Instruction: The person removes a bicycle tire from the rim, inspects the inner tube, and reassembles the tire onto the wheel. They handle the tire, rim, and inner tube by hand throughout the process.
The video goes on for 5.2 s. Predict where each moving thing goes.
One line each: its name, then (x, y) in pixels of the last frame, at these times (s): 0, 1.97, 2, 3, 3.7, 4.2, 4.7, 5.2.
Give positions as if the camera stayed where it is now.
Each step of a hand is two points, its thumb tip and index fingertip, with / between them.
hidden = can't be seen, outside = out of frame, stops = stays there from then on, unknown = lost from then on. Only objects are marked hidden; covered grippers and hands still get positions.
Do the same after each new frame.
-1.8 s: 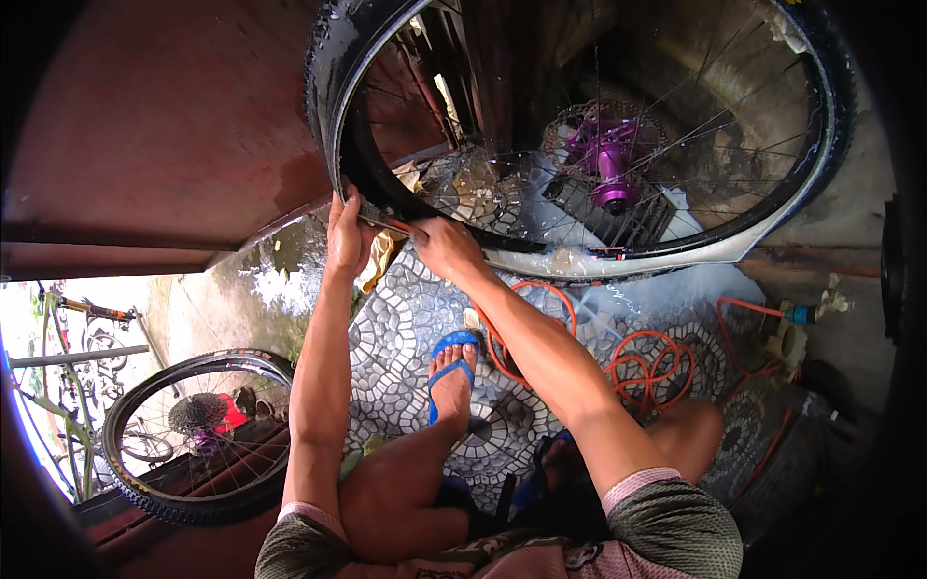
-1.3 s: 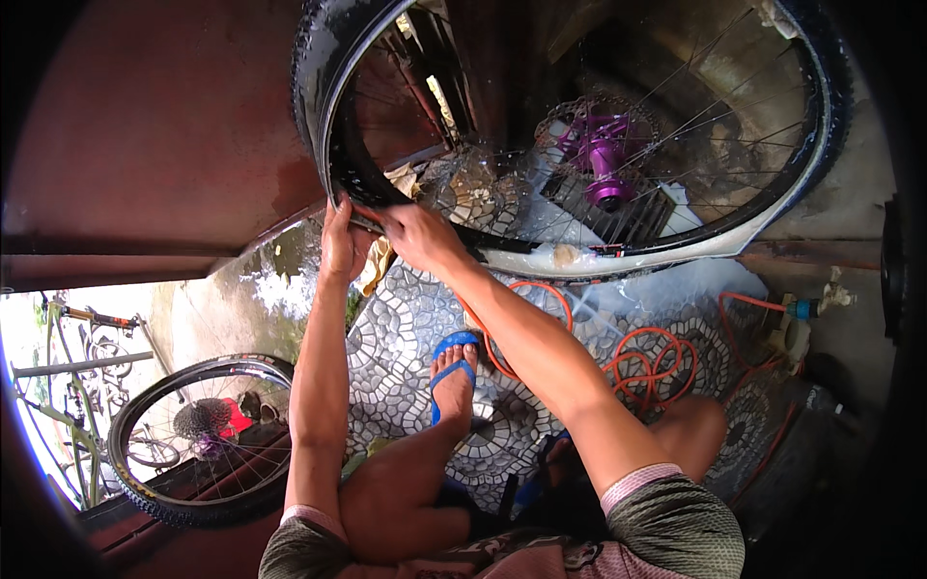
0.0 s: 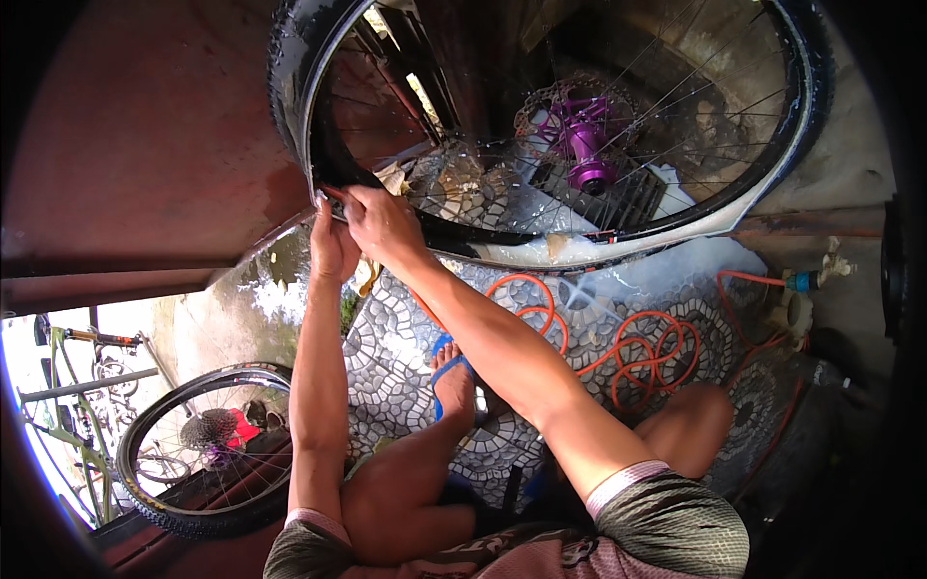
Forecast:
right hand: (353, 201)/(354, 204) (378, 255)/(378, 227) (378, 248)/(379, 220) (386, 263)/(390, 258) (380, 251)/(378, 244) (371, 228)/(375, 222) (360, 237)/(355, 215) (351, 244)/(341, 225)

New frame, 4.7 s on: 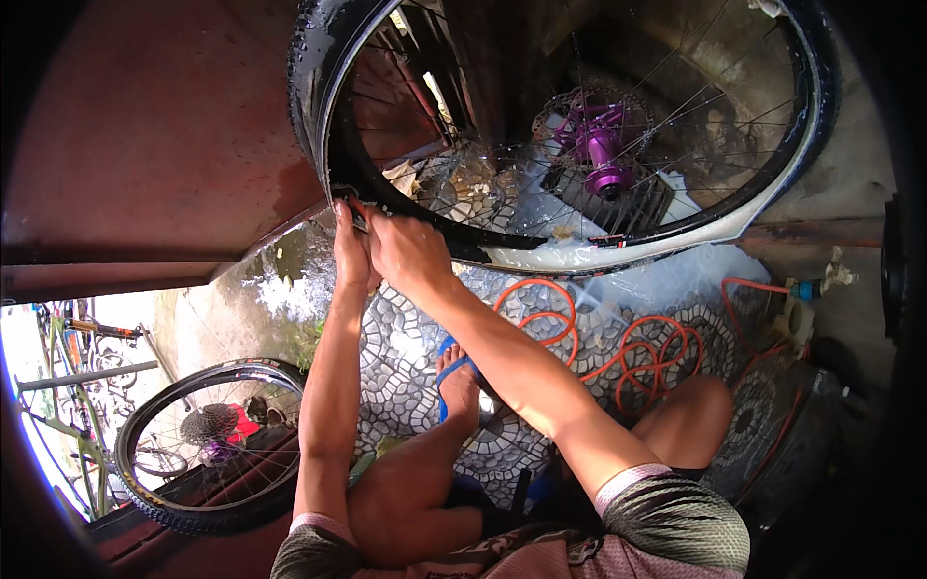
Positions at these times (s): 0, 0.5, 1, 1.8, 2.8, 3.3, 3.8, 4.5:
left hand: (336, 199)/(366, 201) (328, 206)/(364, 191) (336, 200)/(372, 187) (334, 203)/(376, 192) (406, 232)/(402, 217) (405, 233)/(396, 221) (369, 223)/(349, 207) (372, 233)/(321, 202)
right hand: (374, 233)/(369, 211) (366, 240)/(356, 221) (352, 189)/(351, 184) (358, 211)/(355, 203) (567, 267)/(570, 254) (627, 266)/(626, 264) (488, 267)/(486, 264) (414, 259)/(416, 256)

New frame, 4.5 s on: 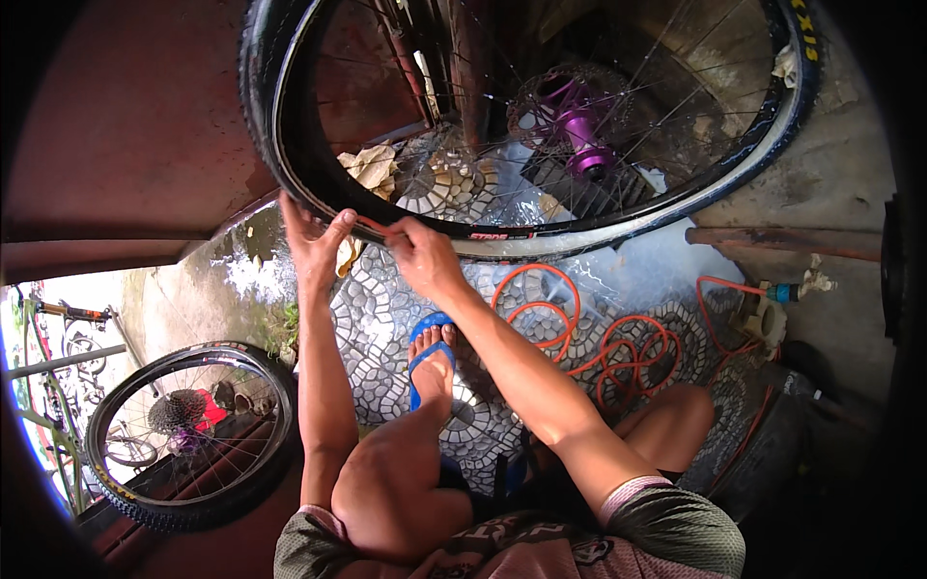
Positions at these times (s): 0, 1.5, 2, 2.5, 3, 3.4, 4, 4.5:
orange water hose: (604, 345) (601, 311) (595, 353) (585, 358) (586, 353) (586, 355) (586, 353) (598, 355)
left hand: (351, 210)/(300, 176) (397, 247)/(382, 212) (403, 252)/(378, 206) (401, 249)/(371, 205) (399, 252)/(369, 207) (397, 259)/(369, 216) (389, 260)/(365, 220) (387, 258)/(362, 220)
right hand: (392, 239)/(394, 236) (415, 241)/(406, 227) (415, 235)/(420, 234) (406, 229)/(399, 227) (404, 228)/(401, 225) (401, 239)/(398, 236) (400, 246)/(394, 242) (438, 251)/(434, 248)

